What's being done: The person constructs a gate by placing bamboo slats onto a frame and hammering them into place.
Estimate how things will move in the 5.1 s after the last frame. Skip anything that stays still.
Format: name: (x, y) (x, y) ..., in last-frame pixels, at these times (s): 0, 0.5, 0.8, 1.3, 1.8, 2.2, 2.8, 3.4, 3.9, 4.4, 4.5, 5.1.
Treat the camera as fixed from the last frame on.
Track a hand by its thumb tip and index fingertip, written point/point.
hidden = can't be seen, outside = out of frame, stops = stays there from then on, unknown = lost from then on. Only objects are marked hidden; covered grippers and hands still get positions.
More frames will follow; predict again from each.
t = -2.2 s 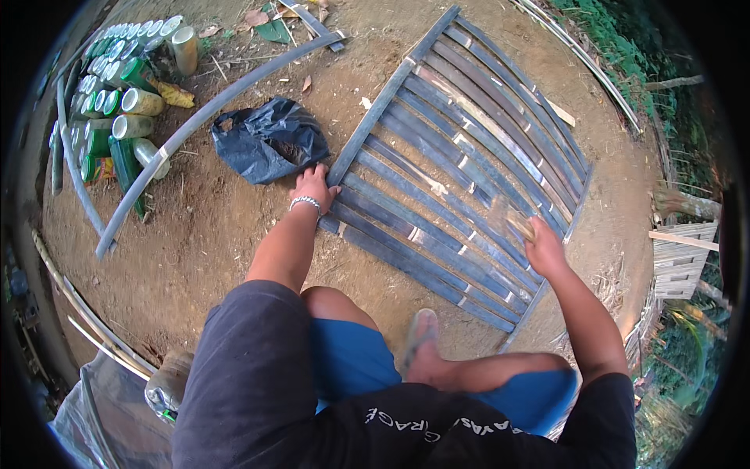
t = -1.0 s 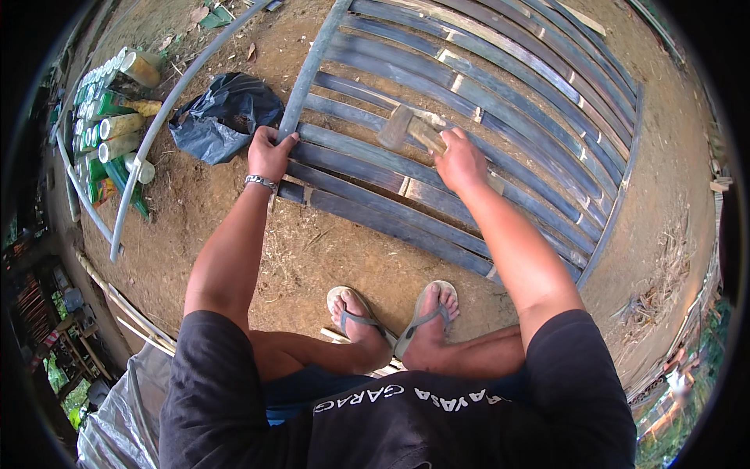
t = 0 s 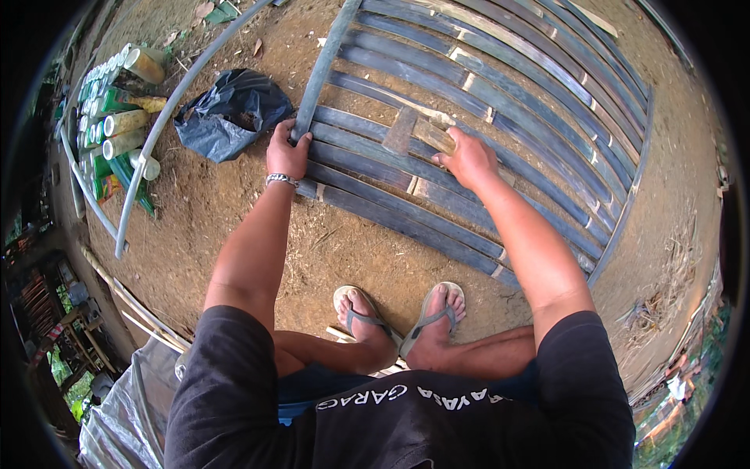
hatchet with wooden handle: (424, 136) (427, 136) (430, 134) (410, 126) (354, 105) (354, 99) (349, 83) (465, 90) (444, 102) (434, 101) (435, 101) (406, 104)
blue-grey bamboo slat: (462, 175) (462, 170) (450, 160) stops
long bamboo frame rail: (320, 73) (324, 68) (325, 68) (334, 57) (334, 60) (336, 58) (333, 58) (339, 46) (336, 48) (330, 50) stops
left hand: (309, 135)/(292, 123) (306, 136)/(293, 124) (310, 134)/(297, 123) (307, 124)/(306, 121) (312, 120)/(310, 119) (316, 122)/(307, 121) (316, 123)/(300, 124) (313, 125)/(298, 120) (328, 103)/(313, 91) (319, 99)/(304, 92) stops
right hand: (435, 158)/(451, 133) (437, 159)/(452, 134) (438, 160)/(454, 132) (420, 150)/(420, 121) (387, 110)/(372, 96) (385, 105)/(377, 93) (356, 105)/(350, 84) (467, 116)/(476, 97) (454, 133)/(460, 109) (452, 131)/(456, 107) (451, 131)/(456, 108) (414, 121)/(424, 111)

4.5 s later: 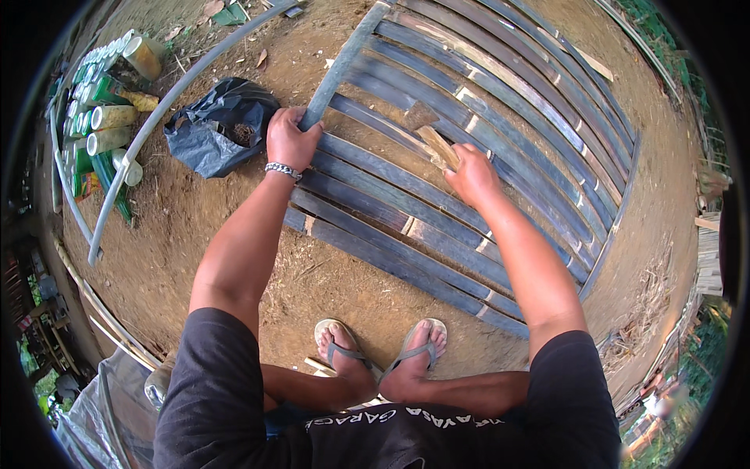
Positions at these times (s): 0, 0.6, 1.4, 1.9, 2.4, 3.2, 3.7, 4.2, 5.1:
hatchet with wooden handle: (435, 138) (407, 140) (412, 146) (417, 145) (342, 122) (342, 89) (349, 110) (386, 112) (364, 274)
bamboo slat with pale split patch: (457, 174) (455, 181) (450, 185) (449, 187) (458, 186) stops
long bamboo frame rail: (335, 75) (333, 73) (335, 73) (335, 75) (342, 75) (345, 69) (349, 67) (340, 76) (347, 50)
left hand: (318, 124)/(305, 115) (315, 124)/(301, 113) (317, 126)/(302, 112) (307, 126)/(307, 110) (309, 128)/(305, 126) (311, 131)/(305, 133) (313, 130)/(309, 131) (306, 133)/(302, 134) (304, 120)/(298, 116)
right hand: (447, 171)/(454, 147) (414, 158)/(423, 148) (427, 175)/(433, 148) (431, 175)/(434, 151) (374, 138)/(365, 118) (355, 113)/(363, 97) (366, 120)/(372, 104) (397, 138)/(411, 123) (381, 300)/(388, 281)

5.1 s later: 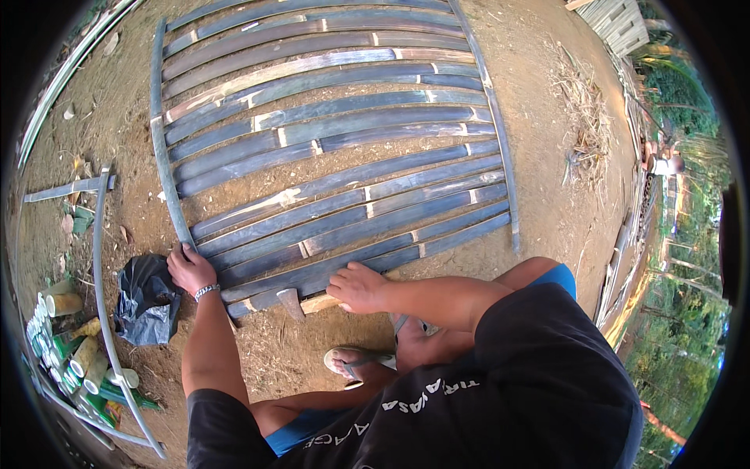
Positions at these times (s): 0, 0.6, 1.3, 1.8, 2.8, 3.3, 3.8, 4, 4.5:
hatchet with wooden handle: (316, 304) (335, 295) (335, 295) (335, 295) (330, 294) (333, 302) (197, 210) (197, 197) (205, 191)
purplish-blue bamboo slat: (334, 143) (312, 144) (309, 154) (309, 161) (296, 170) stops
long bamboo frame rail: (164, 170) (172, 187) (170, 194) (172, 192) (171, 181) stops
left hand: (185, 245)/(180, 244) (197, 237)/(183, 241) (195, 237)/(179, 240) (196, 237)/(181, 241) (184, 232)/(186, 238) stops
right hand: (345, 309)/(336, 293) (234, 191)/(222, 171) (226, 197)/(215, 187) (231, 200)/(218, 192) (366, 296)/(335, 289) (369, 299)/(345, 287) (225, 221)/(215, 196) (227, 212)/(223, 193) (236, 180)/(225, 170)

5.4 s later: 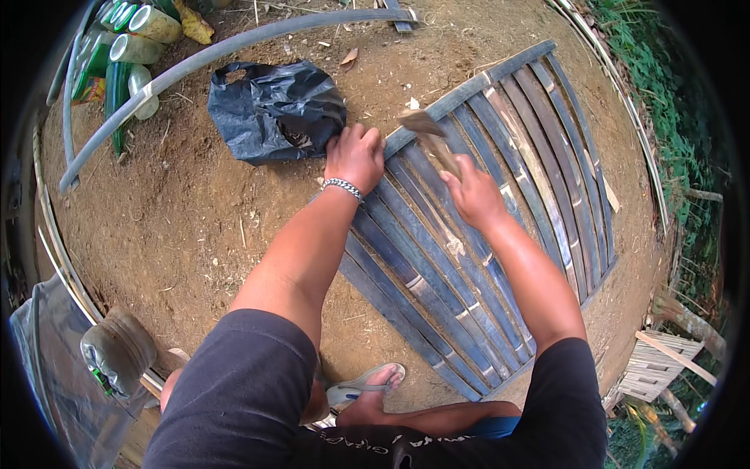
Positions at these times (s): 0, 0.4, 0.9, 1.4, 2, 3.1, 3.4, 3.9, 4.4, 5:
hatchet with wooden handle: (434, 143) (462, 138) (442, 151) (431, 280) (441, 283) stops
wide blue-grey bamboo slat: (507, 219) (507, 219) (507, 219) (507, 219) (507, 219) (496, 241) (496, 243) (498, 248) (496, 246) (489, 237)
long bamboo frame rail: (436, 111) (437, 110) (440, 110) (432, 111) (423, 107) (408, 104) (410, 98) (408, 87) (403, 89) (407, 103)
left hand: (382, 141)/(374, 142) (381, 143)/(374, 142) (381, 145)/(375, 144) (378, 140)/(368, 141) (369, 141)/(360, 143) (377, 137)/(359, 125) (383, 132)/(363, 119) (378, 124)/(353, 110) (376, 125)/(352, 111) (383, 134)/(366, 120)
right hand: (443, 170)/(458, 161) (456, 165)/(467, 159) (449, 181)/(461, 174) (442, 301)/(449, 280) (454, 255)/(467, 235) (459, 200)/(466, 186) stops

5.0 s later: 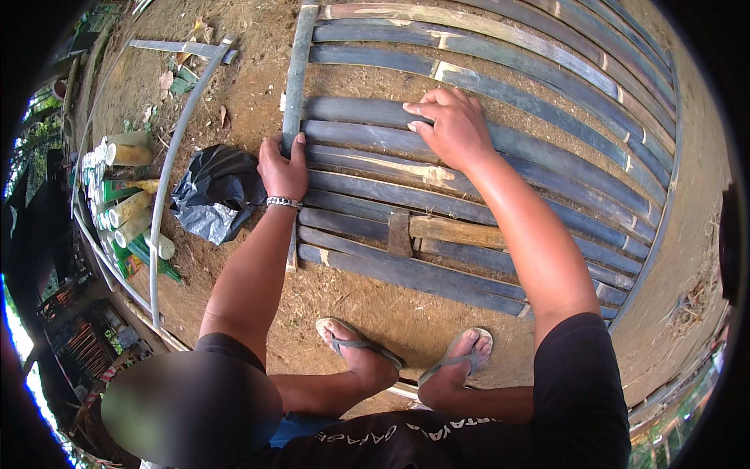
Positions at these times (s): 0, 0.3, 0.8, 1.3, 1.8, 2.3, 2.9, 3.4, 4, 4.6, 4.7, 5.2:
hatchet with wooden handle: (443, 231) (443, 231) (443, 231) (447, 237) (371, 126) (334, 96) (337, 97) (390, 116) (446, 307) stops
blue bamboo slat with chipped node: (492, 90) (492, 90) (492, 90) (492, 90) (492, 90) (492, 90) (492, 90) (492, 90) (492, 90) (497, 106) stops
long bamboo frame rail: (294, 96) (296, 96) (301, 95) (307, 94) (305, 80) (305, 77) (307, 74) (306, 75) (307, 85) (296, 82) stops
left hand: (300, 137)/(282, 139) (302, 137)/(283, 141) (293, 136)/(290, 142) (295, 135)/(296, 140) (299, 136)/(298, 140) (303, 136)/(280, 128) (303, 136)/(278, 124) (302, 136)/(280, 127) (314, 136)/(291, 134) (304, 133)/(283, 132) stops
right hand: (415, 125)/(408, 110) (416, 126)/(409, 110) (420, 129)/(414, 111) (491, 256)/(470, 224) (419, 147)/(403, 119) (382, 106)/(378, 88) (374, 109)/(382, 86) (432, 147)/(437, 126) (444, 244)/(434, 215) (431, 94)/(428, 78) (431, 95)/(426, 80) (429, 95)/(421, 83)

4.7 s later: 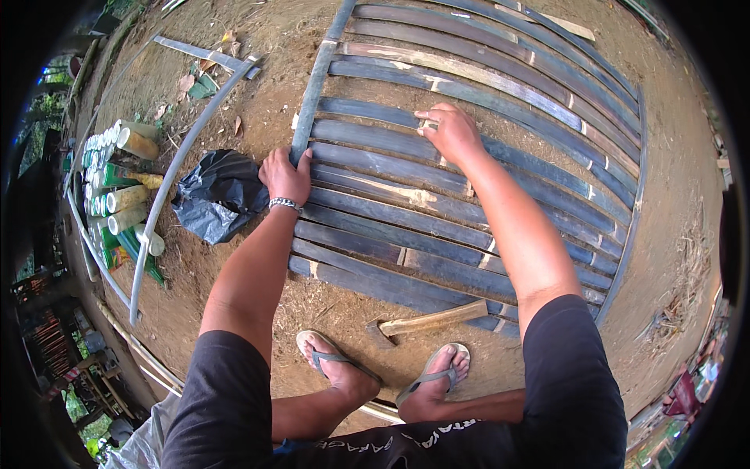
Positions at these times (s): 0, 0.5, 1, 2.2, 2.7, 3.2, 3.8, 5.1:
hatchet with wooden handle: (424, 320) (424, 320) (424, 320) (424, 320) (424, 320) (415, 328) (401, 198) (339, 87)
long bamboo frame rail: (308, 106) (303, 107) (301, 96) (303, 106) (308, 102) (317, 101) (322, 102) (322, 95)
left hand: (307, 154)/(288, 151) (303, 153)/(283, 149) (297, 142)/(279, 143) (302, 145)/(284, 143) (305, 132)/(295, 119) (309, 134)/(309, 122) (314, 132)/(313, 121) (314, 132)/(315, 121)
right hand: (420, 131)/(417, 117) (418, 131)/(413, 120) (417, 129)/(411, 119) (420, 133)/(415, 122) (424, 135)/(417, 123) (435, 325)/(420, 310) (418, 233)/(413, 207) (337, 133)/(353, 117)

